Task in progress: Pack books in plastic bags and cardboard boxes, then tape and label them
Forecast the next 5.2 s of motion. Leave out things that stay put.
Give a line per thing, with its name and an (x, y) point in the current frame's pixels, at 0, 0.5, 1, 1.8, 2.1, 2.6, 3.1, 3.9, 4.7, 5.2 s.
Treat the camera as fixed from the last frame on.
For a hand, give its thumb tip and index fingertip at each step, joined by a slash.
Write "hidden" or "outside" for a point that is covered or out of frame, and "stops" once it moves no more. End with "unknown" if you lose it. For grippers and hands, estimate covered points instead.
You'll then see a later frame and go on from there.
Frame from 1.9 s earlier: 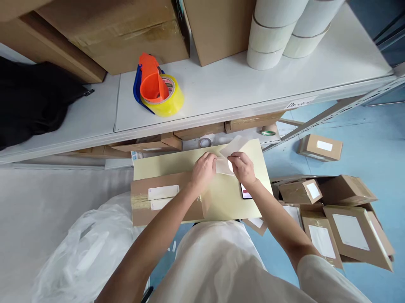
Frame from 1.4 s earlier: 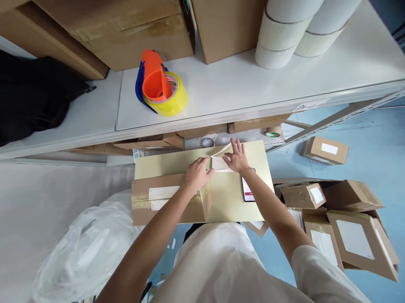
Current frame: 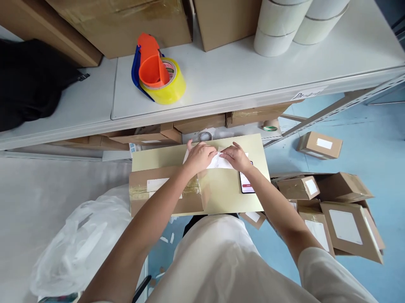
white adhesive label: (204, 157) (204, 156) (194, 170) (98, 276) (81, 281) (68, 271) (77, 262) (88, 266) (103, 265) (132, 250)
white label backing paper: hidden hidden hidden hidden hidden hidden hidden hidden (92, 267) (99, 249)
left hand: (215, 152)/(215, 158) (206, 145)/(206, 150) (192, 161)/(195, 157) (75, 295)/(103, 269) outside/(96, 284) (78, 302)/(101, 285) (91, 290)/(105, 285) (99, 295)/(113, 290) (76, 272)/(86, 271) (75, 251)/(83, 251)
right hand: (220, 154)/(219, 157) (225, 159)/(222, 143) (203, 172)/(207, 148) (113, 281)/(97, 275) outside/(86, 290) outside/(81, 294) (98, 289)/(96, 280) (102, 301)/(104, 287) (119, 275)/(133, 264) (144, 272)/(156, 262)

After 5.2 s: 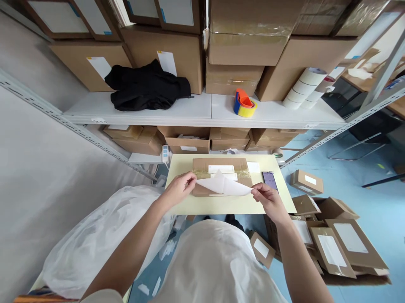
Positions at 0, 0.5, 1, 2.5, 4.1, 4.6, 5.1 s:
white adhesive label: (233, 186) (253, 182) (237, 179) (221, 173) (235, 178) (343, 219) outside
white label backing paper: (211, 183) (186, 147) hidden hidden hidden hidden hidden
taped cardboard box: (221, 173) (221, 173) (221, 173) (221, 173) (232, 179) (340, 218) outside
left hand: (195, 181)/(195, 185) (182, 146)/(183, 148) (203, 155)/(200, 150) (211, 173)/(207, 166) (212, 173)/(206, 164) (317, 197)/(305, 182) (366, 212)/(361, 198)
right hand: (253, 190)/(252, 193) (268, 188)/(267, 191) (248, 180)/(248, 183) (235, 171)/(234, 174) (267, 191)/(263, 185) (393, 274)/(381, 260) outside

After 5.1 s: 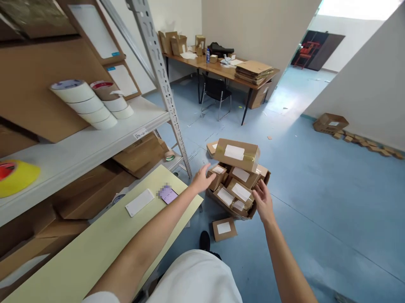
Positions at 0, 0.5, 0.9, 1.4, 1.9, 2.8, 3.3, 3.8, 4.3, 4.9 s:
left hand: (215, 175)/(211, 164) outside outside unknown
right hand: (255, 191)/(258, 180) (165, 241)/(168, 229) outside unknown

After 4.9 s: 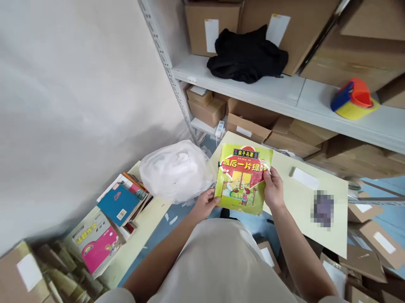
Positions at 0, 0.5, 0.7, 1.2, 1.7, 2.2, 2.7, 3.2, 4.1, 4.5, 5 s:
green picture book: (244, 178) (256, 173) (258, 167) (276, 170) (285, 172) (293, 168) (292, 168) (298, 164) (287, 159) (267, 159) (238, 143)
left hand: (222, 198)/(221, 194) (229, 182)/(229, 180) (230, 176)/(229, 174) (242, 168)/(248, 172) (251, 168)/(249, 167) (256, 177)/(252, 173) (251, 176)/(248, 174) (250, 162)/(259, 171) (251, 164)/(250, 162) (237, 166)/(241, 158) (219, 150)/(224, 147)
right hand: (266, 171)/(262, 167) (289, 161)/(288, 157) (293, 162)/(292, 157) (299, 159)/(303, 155) (298, 162)/(297, 153) (320, 163)/(318, 160) (325, 161)/(320, 157) (322, 149)/(319, 149) (296, 177)/(300, 163) (278, 174)/(284, 164) (245, 155)/(248, 149)

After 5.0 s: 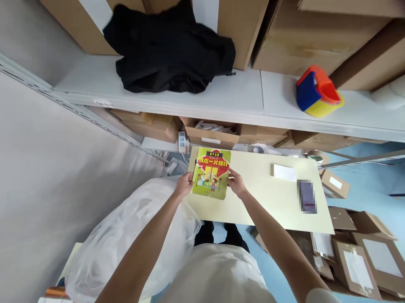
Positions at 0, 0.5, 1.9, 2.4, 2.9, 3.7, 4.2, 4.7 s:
green picture book: (211, 173) (205, 166) (220, 173) stops
orange and blue tape dispenser with yellow tape: (318, 93) (318, 93) (313, 94) (310, 95) (325, 139) (283, 196) stops
left hand: (192, 182)/(196, 175) (190, 177)/(194, 170) (320, 101)/(301, 99) (321, 95)/(309, 98) unknown
right hand: (224, 179)/(224, 168) (219, 172)/(216, 165) (363, 98)/(343, 95) (339, 93)/(324, 91) (363, 156)/(351, 144) (294, 206)/(291, 198) (303, 208)/(302, 198) (240, 213)/(232, 211)

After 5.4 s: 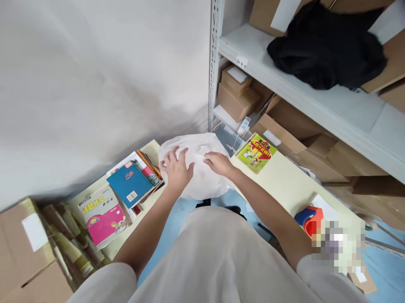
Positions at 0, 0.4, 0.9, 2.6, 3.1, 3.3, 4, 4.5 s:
green picture book: (256, 153) (256, 153) (256, 153) (256, 153) (256, 153) (256, 153) (255, 152) (268, 142)
translucent white plastic bag: (196, 164) (211, 138) (337, 185) (315, 172) (275, 184) (284, 183) (276, 178) (276, 178)
left hand: (193, 164)/(188, 153) (194, 110)/(195, 114) (347, 145)/(330, 145) (313, 136)/(302, 144) (246, 157)/(246, 150) (249, 172)/(253, 162) (247, 152)/(244, 150) (258, 144)/(259, 140)
right hand: (204, 162)/(205, 165) (248, 120)/(253, 129) (307, 156)/(329, 129) (292, 194)/(288, 194) (314, 215)/(324, 209) (277, 200)/(286, 193) (266, 163)/(267, 161) (282, 157)/(282, 154)

